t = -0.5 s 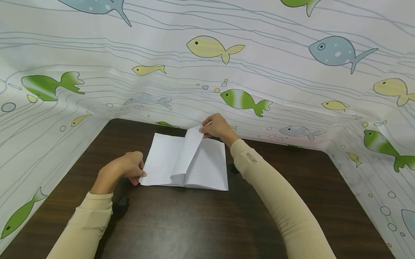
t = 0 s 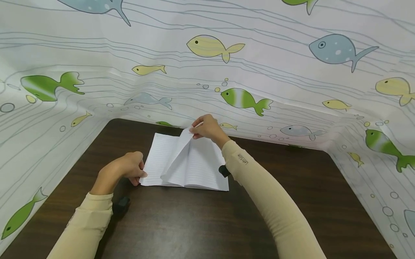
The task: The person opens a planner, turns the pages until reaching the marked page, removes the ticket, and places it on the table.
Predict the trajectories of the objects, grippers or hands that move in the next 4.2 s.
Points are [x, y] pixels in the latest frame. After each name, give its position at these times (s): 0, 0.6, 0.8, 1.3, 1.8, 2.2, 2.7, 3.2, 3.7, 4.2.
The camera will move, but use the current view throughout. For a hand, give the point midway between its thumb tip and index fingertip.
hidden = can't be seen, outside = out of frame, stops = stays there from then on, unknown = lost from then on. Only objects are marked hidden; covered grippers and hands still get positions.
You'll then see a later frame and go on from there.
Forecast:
right hand: [187, 130] [178, 131] [175, 132] [168, 134] [161, 136] [160, 136] [154, 147] [152, 150] [152, 151] [165, 146]

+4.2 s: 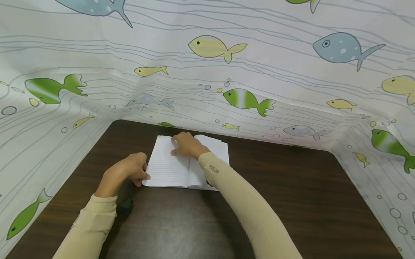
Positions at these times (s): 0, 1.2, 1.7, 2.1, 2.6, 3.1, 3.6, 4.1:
right hand: [167, 147] [209, 141] [215, 143] [216, 144] [215, 145] [218, 144] [219, 137] [214, 133]

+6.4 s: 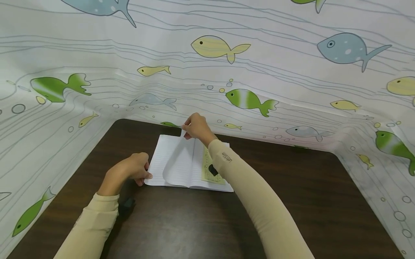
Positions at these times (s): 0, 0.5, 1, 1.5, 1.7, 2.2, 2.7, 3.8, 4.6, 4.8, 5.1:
lined planner with light blue cover: [191, 163] [190, 162] [190, 162] [188, 163] [187, 163] [184, 164] [180, 166] [179, 166] [186, 163] [188, 162] [191, 161]
right hand: [179, 127] [171, 130] [167, 133] [162, 137] [161, 138] [159, 141] [161, 144] [160, 143] [164, 149] [167, 145] [174, 139]

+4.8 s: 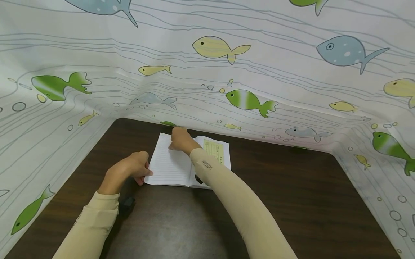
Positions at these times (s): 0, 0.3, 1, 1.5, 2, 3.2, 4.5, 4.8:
pale yellow paper ticket: [215, 153] [215, 153] [215, 153] [215, 153] [215, 153] [221, 162] stops
right hand: [167, 144] [174, 138] [196, 135] [208, 137] [216, 140] [218, 145] stops

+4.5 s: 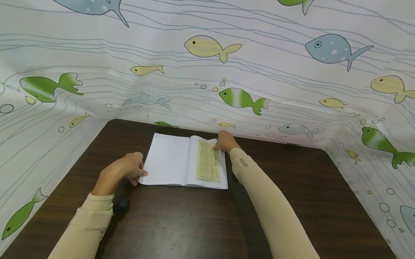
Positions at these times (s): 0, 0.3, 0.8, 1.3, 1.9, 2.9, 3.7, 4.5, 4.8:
pale yellow paper ticket: [208, 161] [210, 160] [214, 157] [222, 155] [232, 154] [245, 163] [243, 164] [240, 167] [240, 167]
right hand: [212, 145] [213, 143] [218, 142] [225, 137] [235, 136] [250, 150] [248, 149] [224, 146] [219, 148]

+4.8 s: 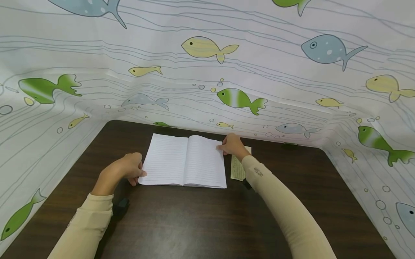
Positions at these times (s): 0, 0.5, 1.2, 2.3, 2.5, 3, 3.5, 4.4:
lined planner with light blue cover: [185, 160] [185, 161] [186, 161] [192, 160] [201, 162] [204, 159] stops
left hand: [137, 174] [137, 174] [136, 174] [160, 153] [178, 152] [215, 158] [223, 175] [222, 184]

